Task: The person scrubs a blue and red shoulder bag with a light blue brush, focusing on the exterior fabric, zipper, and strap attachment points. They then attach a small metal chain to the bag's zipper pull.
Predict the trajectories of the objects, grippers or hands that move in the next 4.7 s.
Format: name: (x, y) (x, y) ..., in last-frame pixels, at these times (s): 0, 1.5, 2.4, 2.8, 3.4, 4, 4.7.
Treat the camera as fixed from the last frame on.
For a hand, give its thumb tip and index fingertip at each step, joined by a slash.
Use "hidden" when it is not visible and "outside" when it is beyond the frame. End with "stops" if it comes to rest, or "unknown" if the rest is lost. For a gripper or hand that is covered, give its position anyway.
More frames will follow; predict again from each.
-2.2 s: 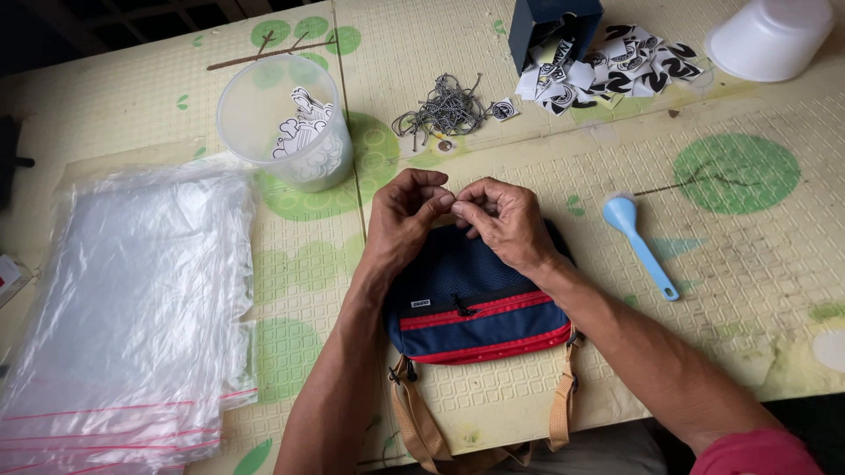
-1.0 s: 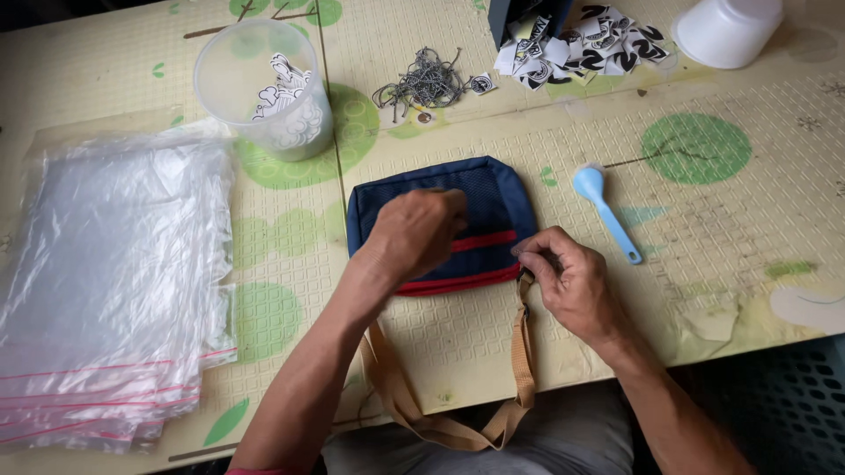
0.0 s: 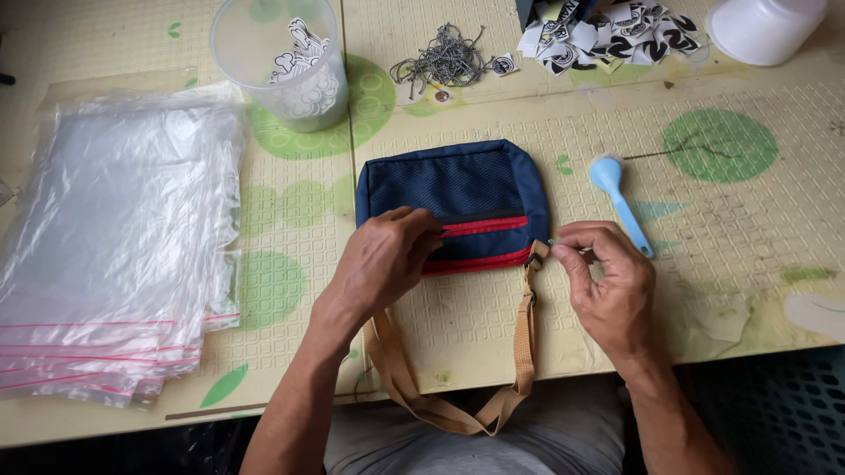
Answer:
small grey chain-like loop: (552, 243) (494, 90) (507, 99) stops
left hand: (433, 240)/(434, 236) (361, 208)/(377, 212) (382, 224)/(392, 212) (383, 223)/(392, 211) (440, 272)/(435, 240) (440, 256)/(431, 251) (443, 251)/(439, 247)
right hand: (558, 243)/(561, 248) (494, 96)/(494, 89) (381, 275)/(396, 270) (403, 277)/(418, 282) (550, 297)/(516, 288) (497, 269)/(495, 264) (499, 230)/(497, 210)

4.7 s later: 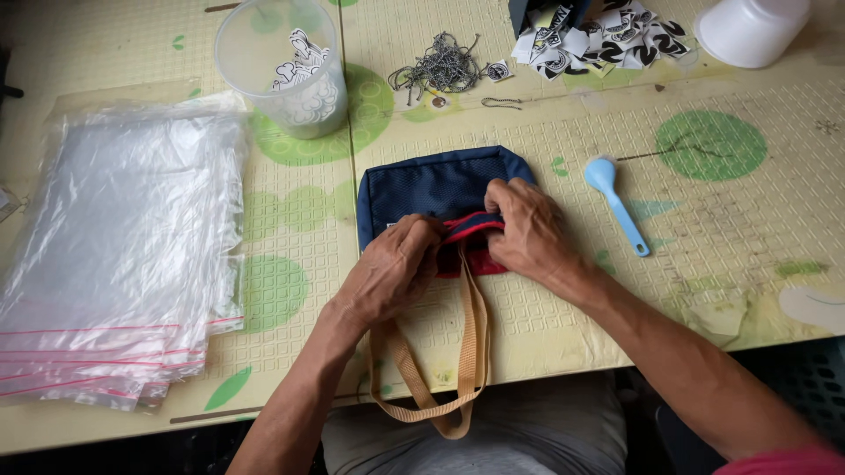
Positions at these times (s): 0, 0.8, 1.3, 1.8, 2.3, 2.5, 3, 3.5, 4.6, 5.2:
left hand: (441, 250)/(437, 247) (462, 237)/(455, 219) (459, 232)/(456, 217) (469, 251)/(462, 234) (466, 230)/(469, 209) (473, 250)/(477, 208) (476, 237)/(465, 222) (465, 246)/(458, 218) (435, 326)/(447, 321) (423, 362)/(430, 368)
right hand: (496, 230)/(494, 210) (484, 236)/(479, 210) (497, 213)/(501, 200) (501, 195)/(503, 184) (508, 223)/(515, 224) (520, 231)/(526, 230) (496, 228)/(521, 215) (519, 228)/(515, 201) (503, 341)/(490, 347) (512, 362)/(507, 378)

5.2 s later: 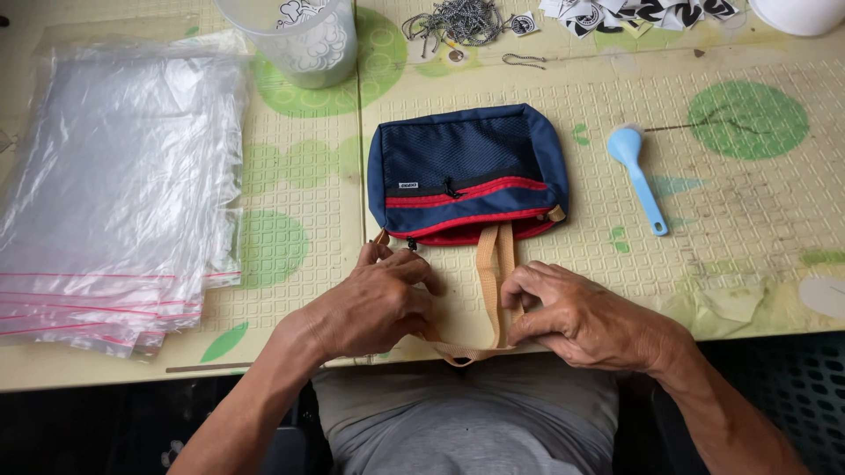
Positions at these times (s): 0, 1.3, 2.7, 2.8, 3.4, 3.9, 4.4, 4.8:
left hand: (423, 327)/(429, 334) (399, 281)/(408, 279) (474, 210)/(464, 195) (477, 205)/(463, 195) (492, 213)/(469, 199) (478, 192)/(469, 194) (474, 210)/(463, 197) (475, 199)/(462, 194)
right hand: (514, 333)/(508, 349) (516, 257)/(494, 262) (514, 169)/(523, 159) (531, 164)/(525, 140) (532, 187)/(530, 149) (479, 232)/(465, 217) (516, 205)/(524, 207) (501, 218)/(514, 201)

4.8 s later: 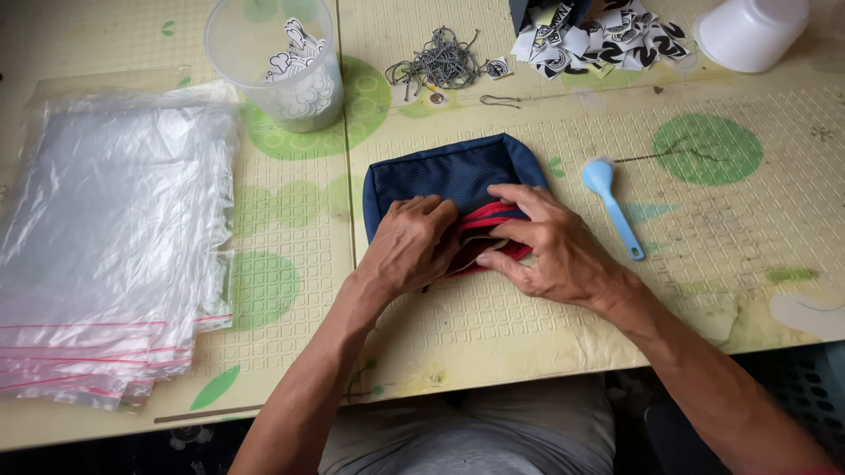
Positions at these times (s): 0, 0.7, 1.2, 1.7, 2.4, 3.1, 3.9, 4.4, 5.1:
left hand: (462, 233)/(449, 229) (463, 236)/(456, 228) (464, 231)/(458, 228) (465, 247)/(448, 229) (442, 253)/(440, 253) (426, 264)/(435, 260) (415, 262)/(433, 258) (423, 281)/(427, 266) (468, 258)/(461, 250)
right hand: (487, 251)/(499, 235) (517, 226)/(518, 188) (491, 236)/(492, 237) (540, 225)/(539, 229) (509, 264)/(512, 259) (485, 276)/(495, 263) (428, 275)/(443, 265) (447, 271)/(443, 271) (553, 244)/(542, 247)

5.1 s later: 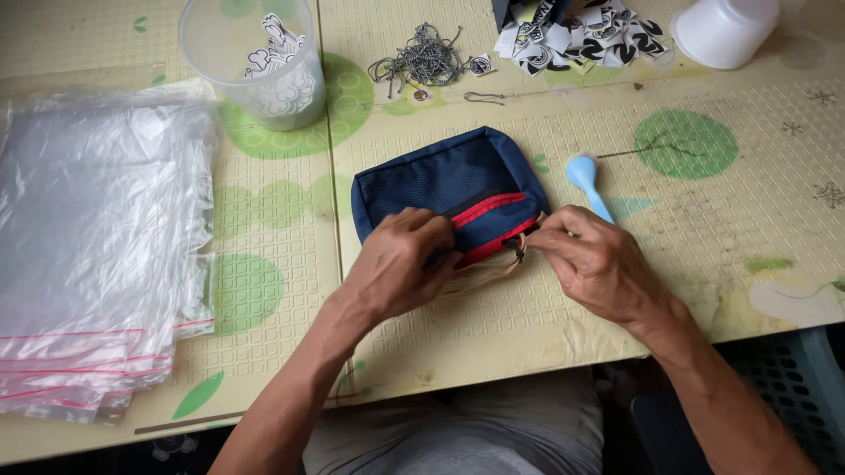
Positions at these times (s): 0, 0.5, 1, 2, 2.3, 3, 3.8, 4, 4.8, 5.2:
blue and red shoulder bag: (450, 201) (450, 201) (440, 197) (440, 194) (443, 192) (442, 202) (445, 198) (445, 197) (431, 196) (427, 198)
left hand: (454, 257)/(447, 248) (492, 259)/(484, 245) (490, 238)/(484, 241) (479, 245)/(473, 234) (484, 250)/(476, 240) (485, 257)/(478, 235) (491, 250)/(477, 230) (488, 249)/(476, 231) (460, 250)/(456, 241) (499, 255)/(479, 229)
right hand: (538, 240)/(527, 244) (526, 229)/(531, 231) (514, 213)/(510, 161) (521, 208)/(507, 158) (518, 234)/(546, 200) (524, 214)/(535, 188) (499, 225)/(517, 228) (503, 222)/(511, 228) (514, 221)/(527, 234) (512, 222)/(512, 228)

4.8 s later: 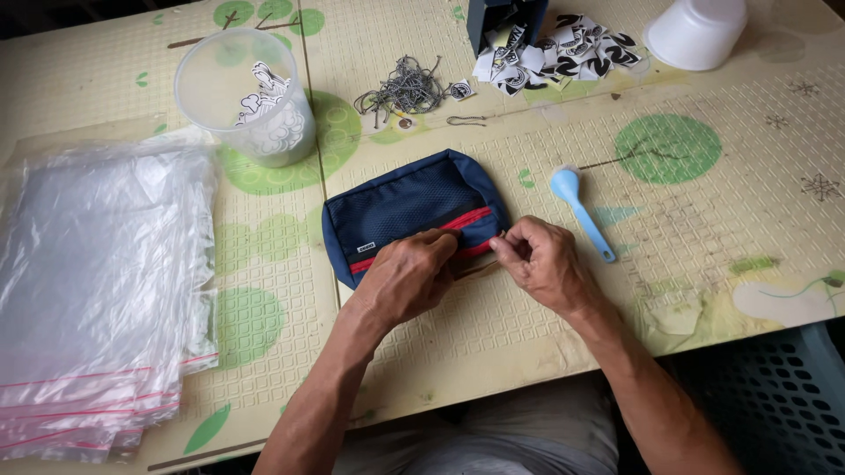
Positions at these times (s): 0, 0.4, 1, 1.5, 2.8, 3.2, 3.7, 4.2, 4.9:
small grey chain-like loop: (466, 121) (466, 121) (457, 123) (450, 118) (406, 145) (405, 150) (408, 149) (412, 144) (420, 145)
left hand: (448, 272)/(443, 264) (486, 274)/(464, 250) (495, 250)/(491, 234) (425, 149)/(422, 144) (390, 137)/(374, 134) (398, 138)/(379, 135) (406, 140)/(390, 142) (408, 142)/(392, 133) (420, 144)/(408, 137)
right hand: (498, 240)/(512, 252) (495, 242)/(496, 247) (450, 125)/(454, 115) (453, 117)/(453, 120) (429, 130)/(420, 138) (409, 154)/(410, 123) (411, 141)/(410, 144) (418, 139)/(418, 145) (427, 136)/(428, 141)

